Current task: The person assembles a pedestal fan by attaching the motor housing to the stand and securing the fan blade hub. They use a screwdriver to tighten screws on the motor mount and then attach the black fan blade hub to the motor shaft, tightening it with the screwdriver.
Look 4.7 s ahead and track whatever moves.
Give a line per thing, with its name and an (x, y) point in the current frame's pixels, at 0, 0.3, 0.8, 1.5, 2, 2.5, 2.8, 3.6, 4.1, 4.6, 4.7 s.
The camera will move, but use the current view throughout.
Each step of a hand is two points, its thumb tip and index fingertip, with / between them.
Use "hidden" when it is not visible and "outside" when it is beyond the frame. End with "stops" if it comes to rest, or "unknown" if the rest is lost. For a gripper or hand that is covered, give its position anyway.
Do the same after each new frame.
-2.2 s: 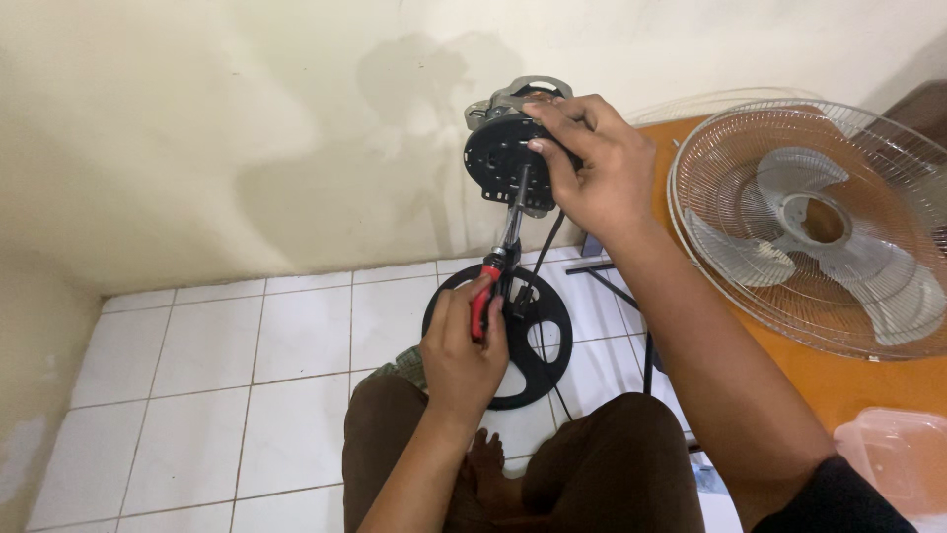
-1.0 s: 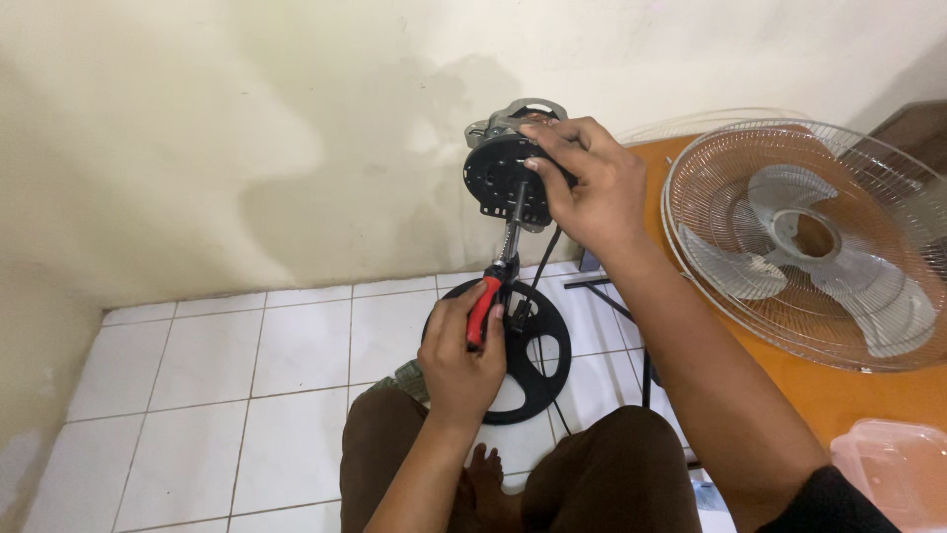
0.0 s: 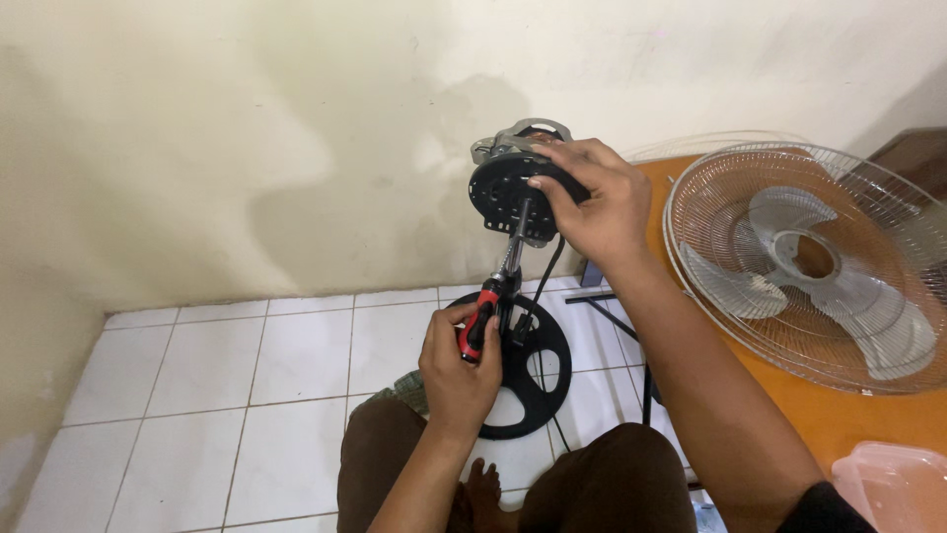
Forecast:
left hand: (493, 318)/(474, 310) (484, 315)/(478, 300) (484, 315)/(480, 294) (491, 310)/(483, 296) (487, 315)/(479, 294) (470, 308)/(474, 295) (486, 319)/(481, 301) (483, 309)/(479, 291) (491, 313)/(483, 298) (494, 312)/(486, 294) (477, 310)/(479, 293)

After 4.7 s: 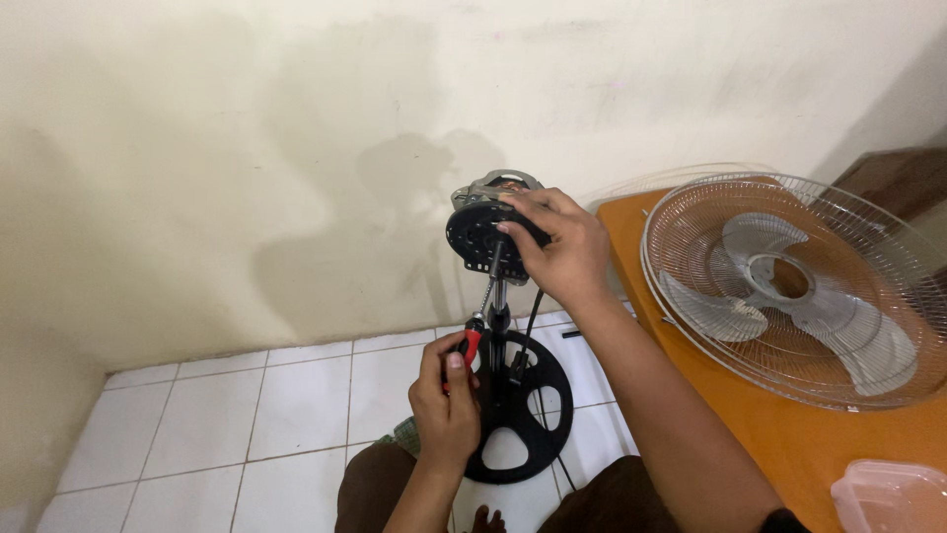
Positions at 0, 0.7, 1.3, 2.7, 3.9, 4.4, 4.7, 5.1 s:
left hand: (462, 355)/(464, 338) (459, 357)/(454, 342) (468, 355)/(463, 341) (470, 353)/(464, 335) (457, 345)/(443, 334) (476, 366)/(466, 346) (464, 354)/(460, 335) (473, 363)/(461, 334)

